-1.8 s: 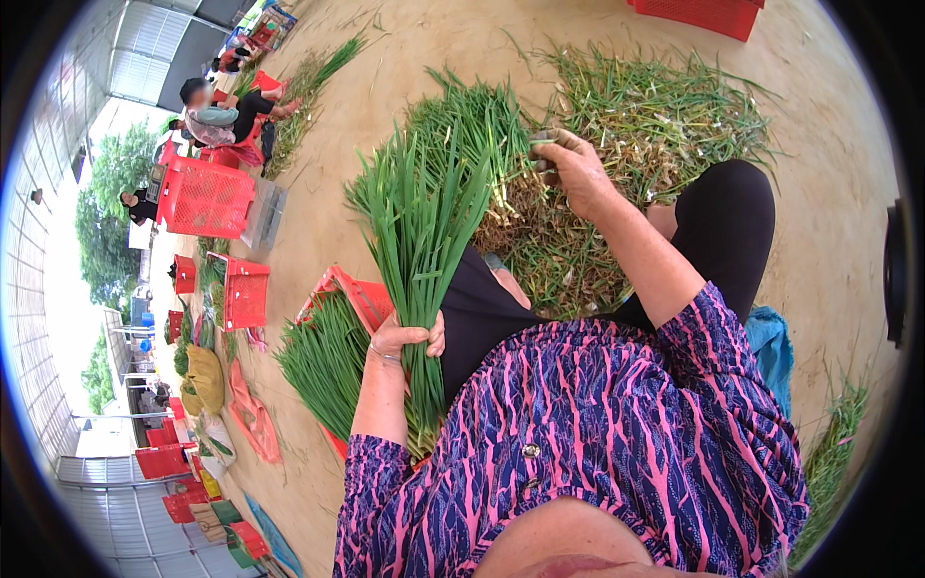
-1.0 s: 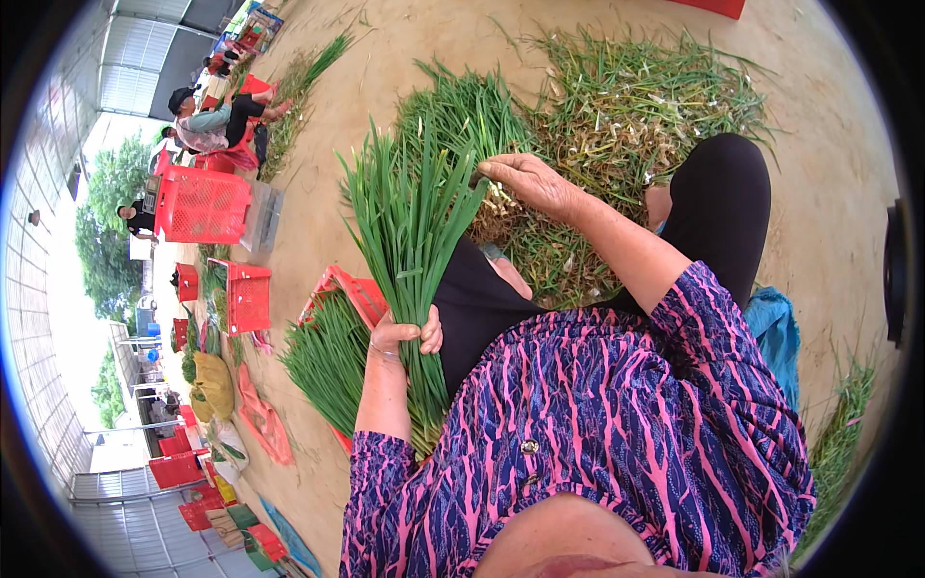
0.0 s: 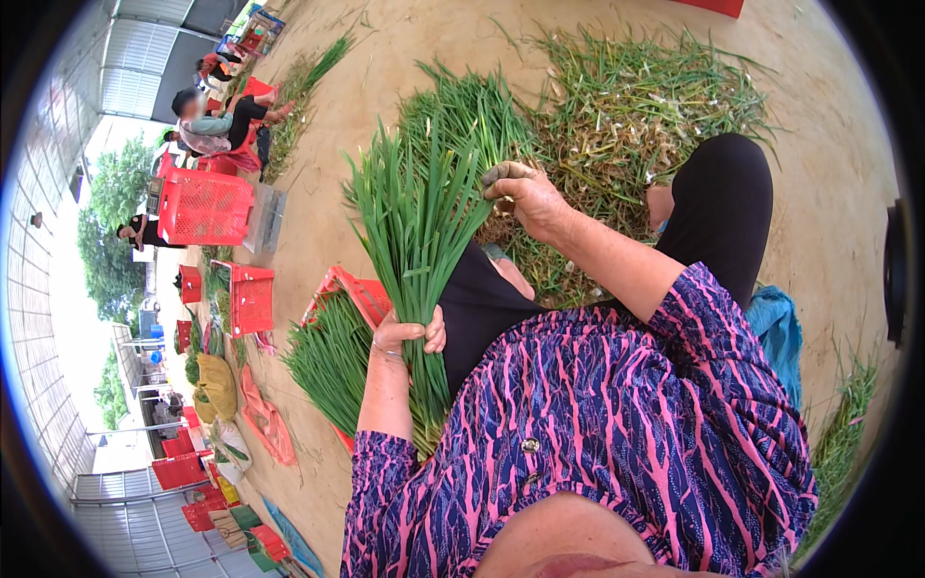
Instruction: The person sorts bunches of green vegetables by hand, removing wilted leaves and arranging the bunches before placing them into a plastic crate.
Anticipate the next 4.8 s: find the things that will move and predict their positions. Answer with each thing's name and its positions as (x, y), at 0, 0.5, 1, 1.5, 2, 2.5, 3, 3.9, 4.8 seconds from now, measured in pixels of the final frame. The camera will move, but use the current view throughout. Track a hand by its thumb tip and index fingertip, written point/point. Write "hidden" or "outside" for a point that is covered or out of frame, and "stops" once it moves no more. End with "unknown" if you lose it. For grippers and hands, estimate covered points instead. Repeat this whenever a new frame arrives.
left hand: (416, 331)/(428, 325) (418, 329)/(426, 330) (419, 327)/(427, 327) (422, 329)/(430, 326) (423, 330)/(436, 325) (424, 330)/(438, 322) (433, 332)/(445, 319) (431, 330)/(442, 310) (443, 326)/(450, 302)
right hand: (491, 190)/(483, 181) (499, 150)/(489, 137) (476, 182)/(473, 173) (487, 164)/(489, 154) (474, 167)/(469, 160) (468, 166)/(467, 167) (516, 88)/(503, 96) (553, 70)/(548, 72) (514, 136)/(504, 134)

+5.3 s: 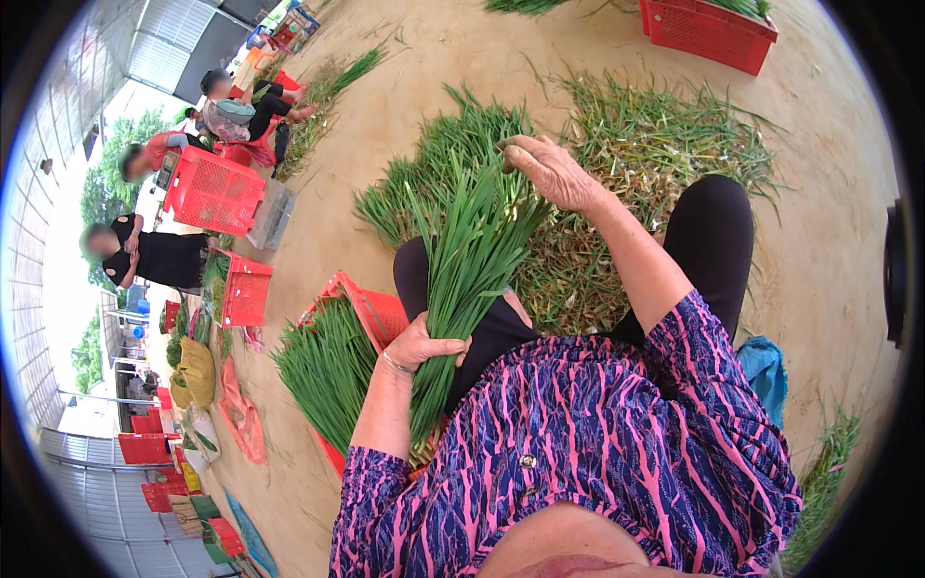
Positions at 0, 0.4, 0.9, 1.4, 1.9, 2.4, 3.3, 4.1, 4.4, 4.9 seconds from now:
bunch of long green garlic shoots: (460, 289) (463, 291) (458, 290) (457, 291) (452, 292) (456, 293) (462, 292) (463, 295) (465, 293) (477, 300)
right hand: (510, 148)/(507, 155) (534, 130)/(550, 144) (483, 227)/(494, 204) (503, 179)/(524, 185) (498, 173)/(496, 162) (519, 144)/(513, 147) (513, 147)/(517, 157) (512, 179)/(501, 181) (538, 141)/(534, 145) (506, 163)/(500, 159)

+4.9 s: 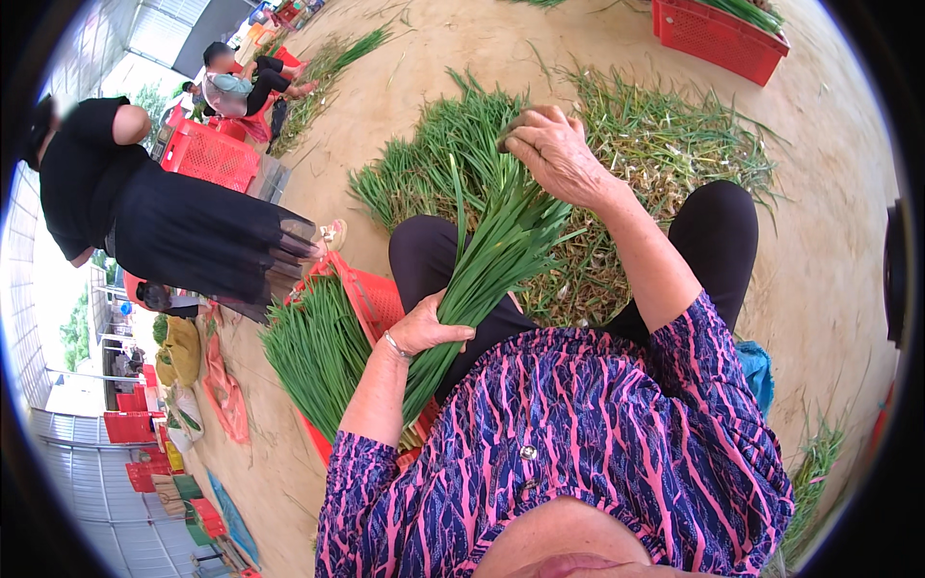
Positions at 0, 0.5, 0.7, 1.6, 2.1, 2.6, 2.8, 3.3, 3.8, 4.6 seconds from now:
bunch of long green garlic shoots: (474, 286) (482, 292) (481, 293) (482, 293) (485, 294) (486, 298) (487, 298) (421, 255) (433, 261) (435, 265)
left hand: (475, 333)/(479, 306) (479, 338)/(487, 298) (478, 338)/(486, 299) (476, 338)/(485, 300) (487, 331)/(494, 288) (485, 333)/(494, 287) (485, 331)/(494, 285) (421, 281)/(434, 221) (423, 272)/(448, 221) (428, 272)/(445, 222)
right hand: (515, 148)/(508, 144) (520, 177)/(503, 177) (522, 181)/(498, 183) (509, 189)/(502, 191) (531, 140)/(525, 147) (494, 178)/(499, 184) (501, 170)/(499, 174) (573, 106)/(567, 90) (508, 177)/(506, 142) (540, 116)/(533, 125)

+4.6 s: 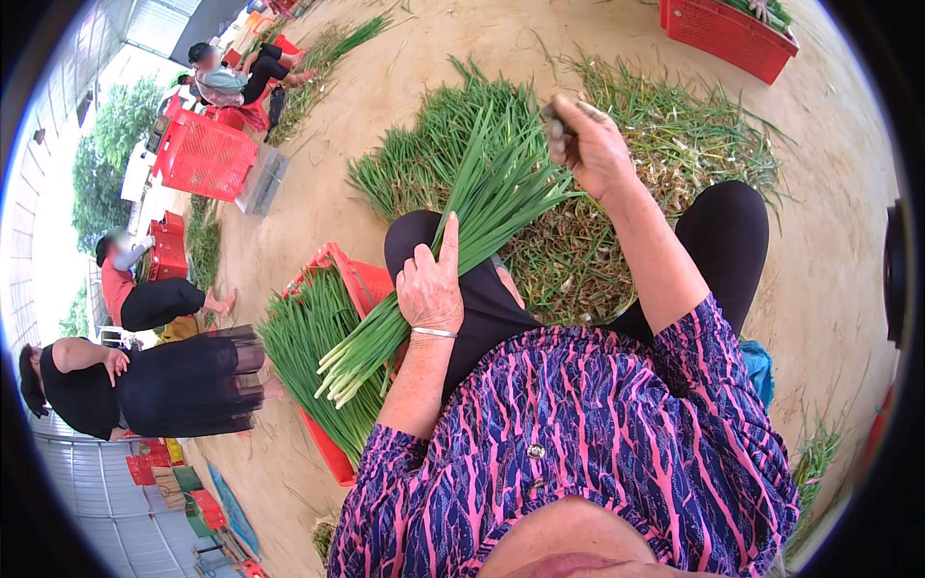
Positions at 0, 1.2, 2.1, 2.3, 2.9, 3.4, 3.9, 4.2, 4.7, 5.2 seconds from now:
left hand: (433, 264)/(452, 213) (433, 262)/(452, 210) (436, 266)/(456, 218) (441, 268)/(460, 219) (437, 275)/(451, 223) (436, 277)/(452, 230) (437, 279)/(452, 229) (434, 278)/(447, 227) (420, 281)/(425, 227) (422, 281)/(427, 226)
right hand: (554, 106)/(547, 116) (509, 180)/(510, 181) (536, 97)/(540, 93) (495, 117)/(502, 113) (587, 84)/(582, 84) (539, 104)/(527, 132) (529, 130)/(525, 131) (581, 88)/(577, 93) (531, 153)/(526, 145) (505, 175)/(511, 156)

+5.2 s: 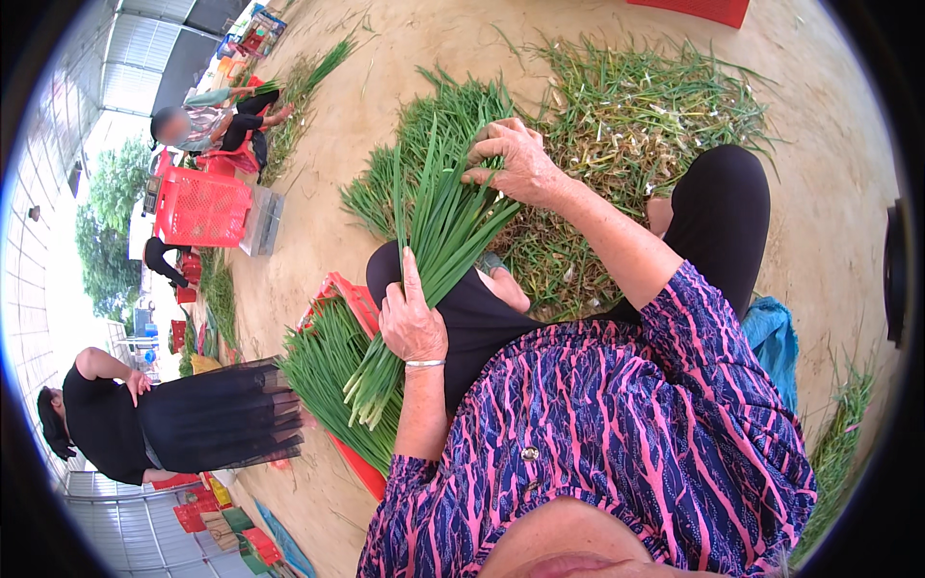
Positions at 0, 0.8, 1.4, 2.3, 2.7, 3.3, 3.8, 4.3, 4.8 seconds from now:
bunch of long green garlic shoots: (422, 280) (423, 286) (416, 286) (417, 299) (423, 284) (426, 288) (426, 296) (428, 276) (434, 269)
left hand: (414, 301)/(405, 249) (415, 301)/(403, 248) (413, 289)/(402, 243) (425, 266)/(409, 233) (430, 256)/(417, 223) (444, 255)/(448, 214) (439, 259)/(438, 216) (430, 268)/(420, 225) (425, 275)/(409, 231)
right hand: (470, 185)/(473, 164) (485, 144)/(486, 141) (477, 197)/(483, 186) (492, 146)/(497, 142) (557, 197)/(552, 183) (513, 166)/(507, 169) (584, 96)/(585, 106) (590, 96)/(590, 106) (550, 124)/(548, 129)

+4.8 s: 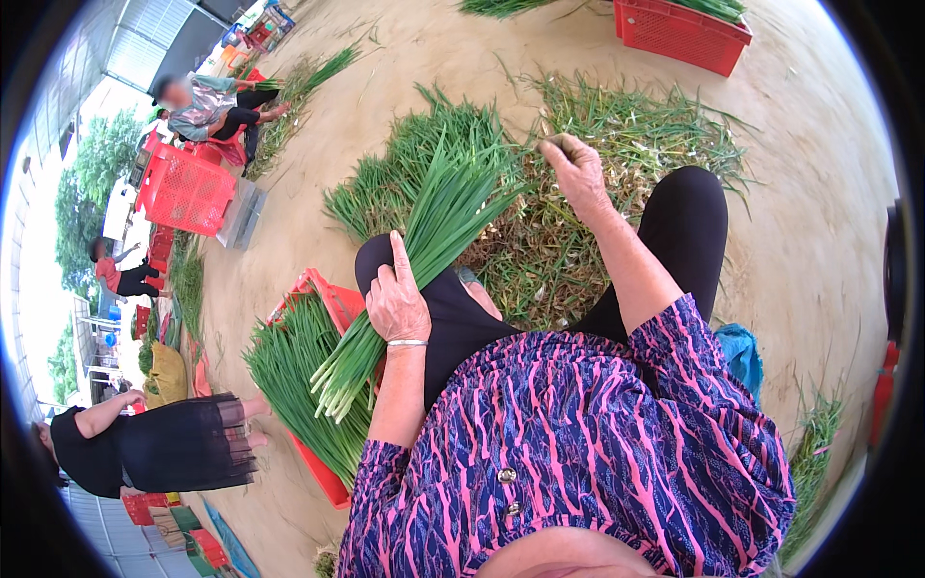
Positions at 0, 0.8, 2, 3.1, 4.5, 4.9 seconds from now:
right hand: (544, 146)/(540, 151) (522, 175)/(522, 176) (518, 173)/(501, 166) (539, 148)/(536, 156) (518, 165)/(512, 183) (507, 185)/(516, 187)

